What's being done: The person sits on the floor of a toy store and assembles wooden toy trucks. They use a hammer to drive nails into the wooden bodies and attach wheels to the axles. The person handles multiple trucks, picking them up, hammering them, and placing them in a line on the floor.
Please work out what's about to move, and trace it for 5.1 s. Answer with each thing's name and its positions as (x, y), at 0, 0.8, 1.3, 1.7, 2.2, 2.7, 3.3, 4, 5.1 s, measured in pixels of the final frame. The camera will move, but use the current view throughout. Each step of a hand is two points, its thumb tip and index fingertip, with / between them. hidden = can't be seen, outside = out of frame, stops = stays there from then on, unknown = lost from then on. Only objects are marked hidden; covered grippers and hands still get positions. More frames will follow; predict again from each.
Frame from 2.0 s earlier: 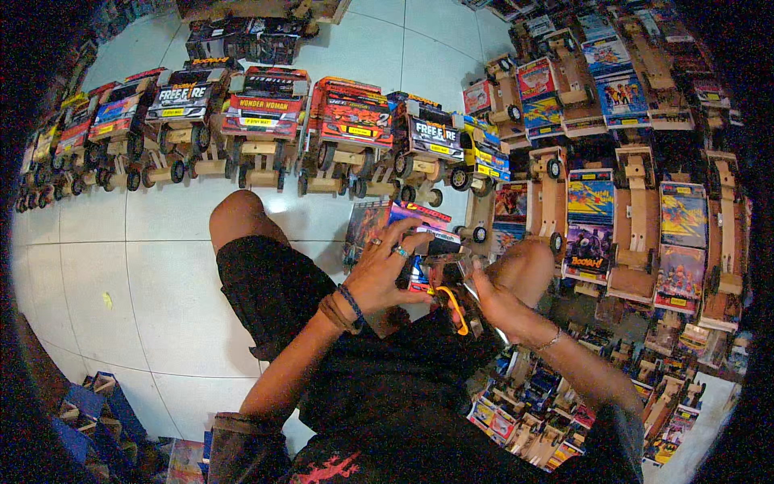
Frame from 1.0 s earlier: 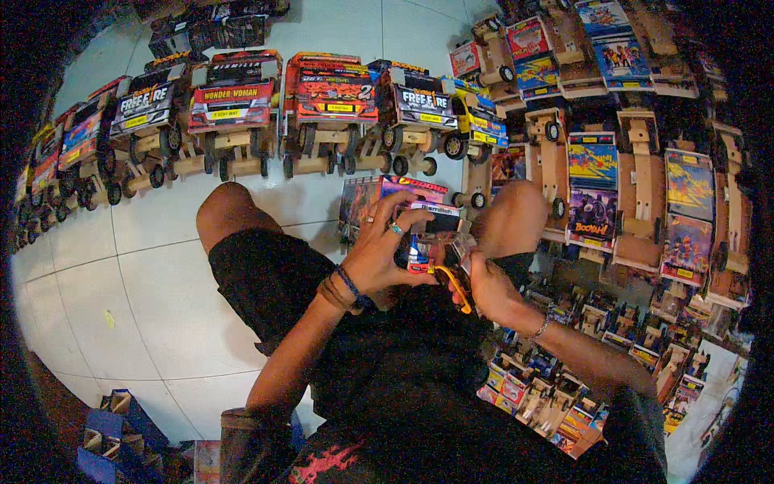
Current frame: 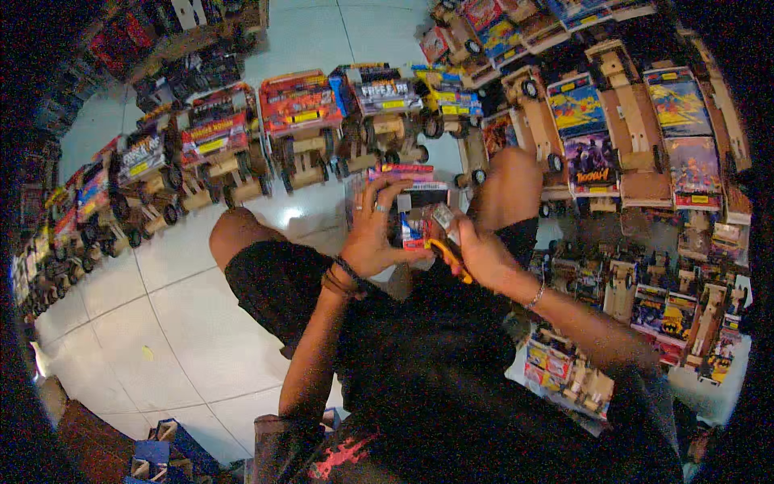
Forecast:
metal staple gun with orange handle: (449, 244) (470, 312) (469, 324) (470, 324) (470, 321) (470, 322) (469, 330) (471, 342) hidden
pink, blue and purple toy truck: (405, 212) (434, 209) (498, 173) (508, 174) (500, 171) (486, 151) (487, 124) (489, 113) (489, 113)
left hand: (426, 255)/(408, 183) (430, 250)/(458, 176) (487, 207)/(514, 144) (502, 192)/(512, 133) (494, 191)/(519, 149) (486, 176)/(495, 132) (492, 148)/(494, 105) (480, 202)/(486, 189) (450, 231)/(455, 220)
right hand: (456, 218)/(451, 249) (489, 290)/(469, 289) (475, 296)/(455, 296) (476, 298)/(456, 298) (469, 293)/(449, 293) (472, 300)/(453, 300) (469, 308)/(450, 309) (476, 312)/(456, 314) (480, 316)/(462, 321)

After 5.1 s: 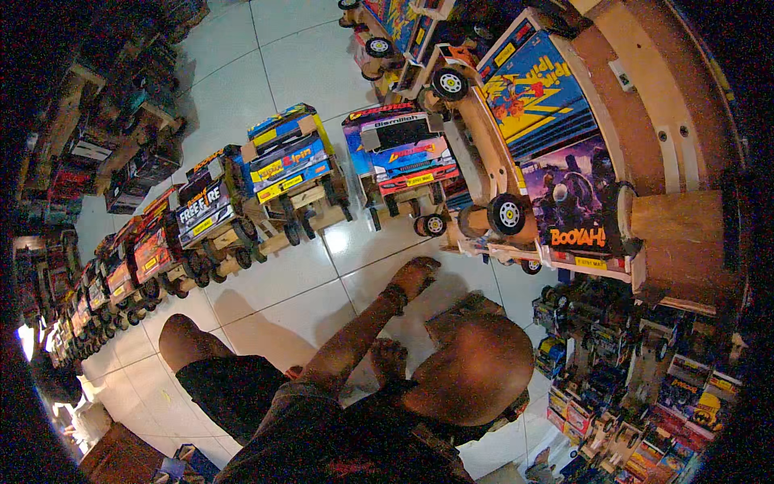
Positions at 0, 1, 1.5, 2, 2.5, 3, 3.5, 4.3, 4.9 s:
metal staple gun with orange handle: hidden (391, 413) (174, 220) (341, 161) (354, 171) (352, 180) (357, 179) (346, 181) (342, 176)
left hand: (432, 280)/(439, 265) (290, 270)/(276, 236) (290, 206)/(261, 133) (316, 215)/(283, 139) (310, 214)/(282, 144) (311, 215)/(285, 145) (305, 211)/(281, 145) (309, 213)/(280, 141) (305, 205)/(284, 138)
right hand: (439, 400)/(427, 397) (379, 403)/(372, 390) (91, 132)/(216, 170) (321, 119)/(331, 168) (325, 137)/(355, 175) (332, 139)/(355, 186) (340, 139)/(352, 194) (343, 146)/(363, 191) (325, 142)/(367, 182)

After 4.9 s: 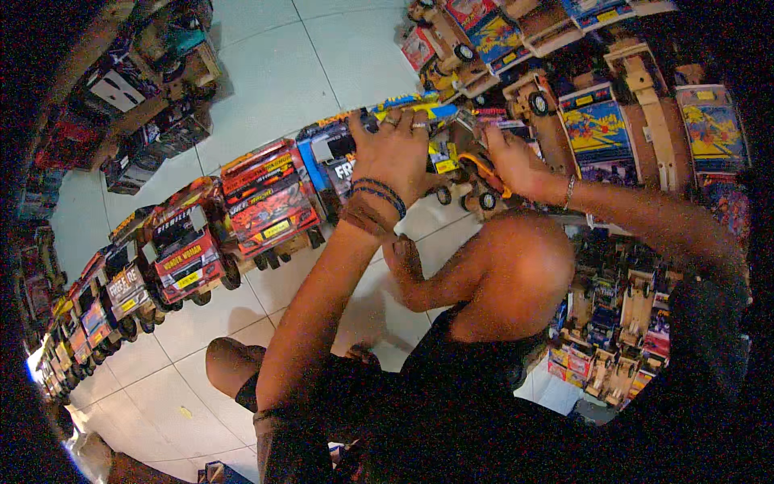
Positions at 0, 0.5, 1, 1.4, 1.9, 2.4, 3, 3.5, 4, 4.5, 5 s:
metal staple gun with orange handle: (479, 157) (510, 169) (498, 145) (395, 125) (406, 147) (395, 155) (401, 154) (404, 145) (419, 146) (417, 142) (432, 143)
left hand: (435, 177)/(422, 115) (435, 177)/(410, 103) (523, 111)/(482, 97) (423, 96)/(376, 97) (457, 129)/(397, 142) (431, 158)/(382, 153) (435, 155)/(384, 155) (425, 154)/(392, 147) (457, 167)/(408, 150) (445, 158)/(404, 153) (455, 149)/(410, 156)
right hand: (482, 130)/(489, 164) (508, 131)/(493, 152) (551, 94)/(489, 100) (488, 150)/(489, 104) (452, 176)/(444, 95) (453, 177)/(446, 107) stops

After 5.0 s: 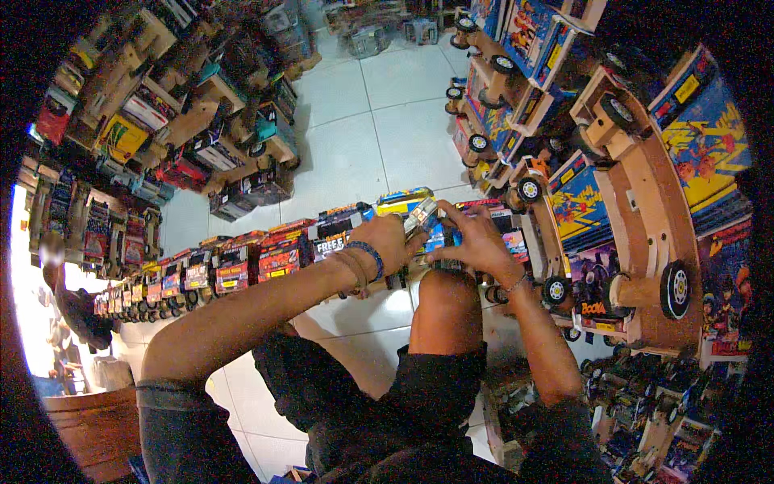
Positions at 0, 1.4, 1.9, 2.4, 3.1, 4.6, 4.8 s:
metal staple gun with orange handle: (409, 232) (317, 233) (294, 247) (298, 235) (292, 243) (324, 241) (324, 241)
left hand: (425, 239)/(394, 242) (334, 227)/(317, 229) (306, 248)/(283, 243) (304, 247)/(284, 247) (300, 250)/(287, 250) (335, 248)/(320, 262) (337, 253)/(322, 268)
right hand: (432, 259)/(439, 202) (432, 256)/(440, 187) (420, 264)/(422, 189) (373, 272)/(368, 205) (373, 274)/(362, 201) (362, 267)/(361, 213) (361, 267)/(360, 213)

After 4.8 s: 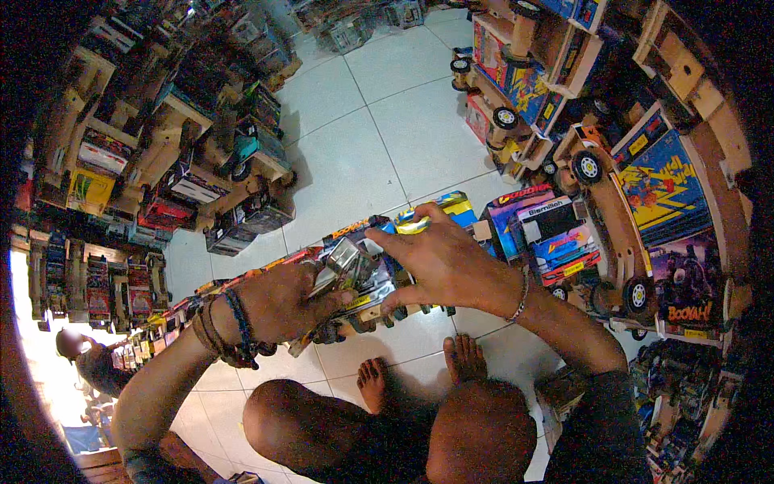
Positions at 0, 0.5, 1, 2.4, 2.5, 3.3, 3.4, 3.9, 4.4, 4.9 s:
metal staple gun with orange handle: (331, 281) (343, 278) (345, 272) (382, 251) (385, 255) (383, 290) (390, 291) (394, 296) (413, 291) (406, 293)
left hand: (352, 297)/(336, 316) (363, 295)/(337, 305) (359, 291)/(331, 294) (345, 324)/(321, 247) (351, 327)/(324, 245) (369, 321)/(335, 251) stops
right hand: (389, 305)/(375, 232) (391, 309)/(375, 237) (389, 307)/(373, 234) (382, 268)/(396, 252) (389, 276)/(403, 260) (358, 260)/(399, 301) (368, 256)/(406, 306) (364, 253)/(411, 292) (403, 292)/(417, 263) (393, 277)/(414, 268)

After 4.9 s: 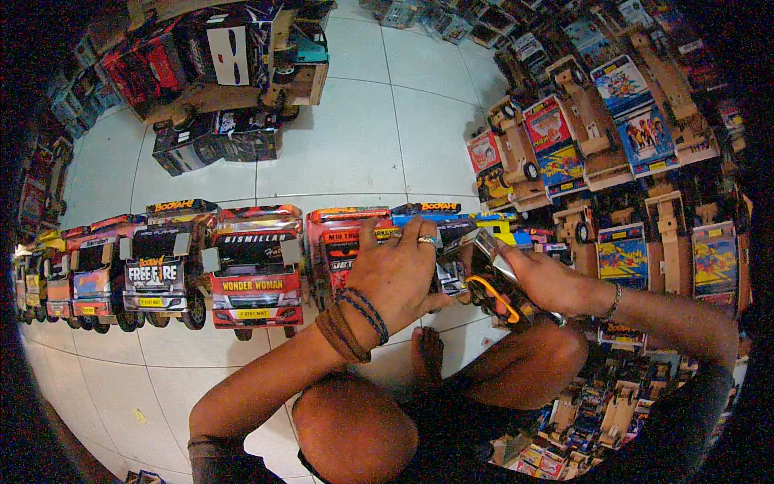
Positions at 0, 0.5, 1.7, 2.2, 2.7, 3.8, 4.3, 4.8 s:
metal staple gun with orange handle: (492, 278) (489, 282) (548, 235) (549, 225) (546, 328) (427, 369) (439, 386) (439, 386)
wooden-handled hammer: hidden hidden hidden hidden hidden (517, 404) (510, 396) (528, 428)
left hand: (444, 298)/(428, 225) (444, 300)/(427, 230) (359, 332)/(338, 211) (289, 345)/(253, 230) (292, 354)/(300, 304) (313, 443)/(347, 422) (492, 376)/(497, 373) (492, 382)/(490, 377)
right hand: (502, 263)/(492, 259) (498, 284)/(491, 266) (568, 181)/(518, 227) (558, 195)/(516, 202) (544, 338)/(533, 321) (405, 376)/(414, 362) (507, 401)/(509, 398) (546, 451)/(552, 446)

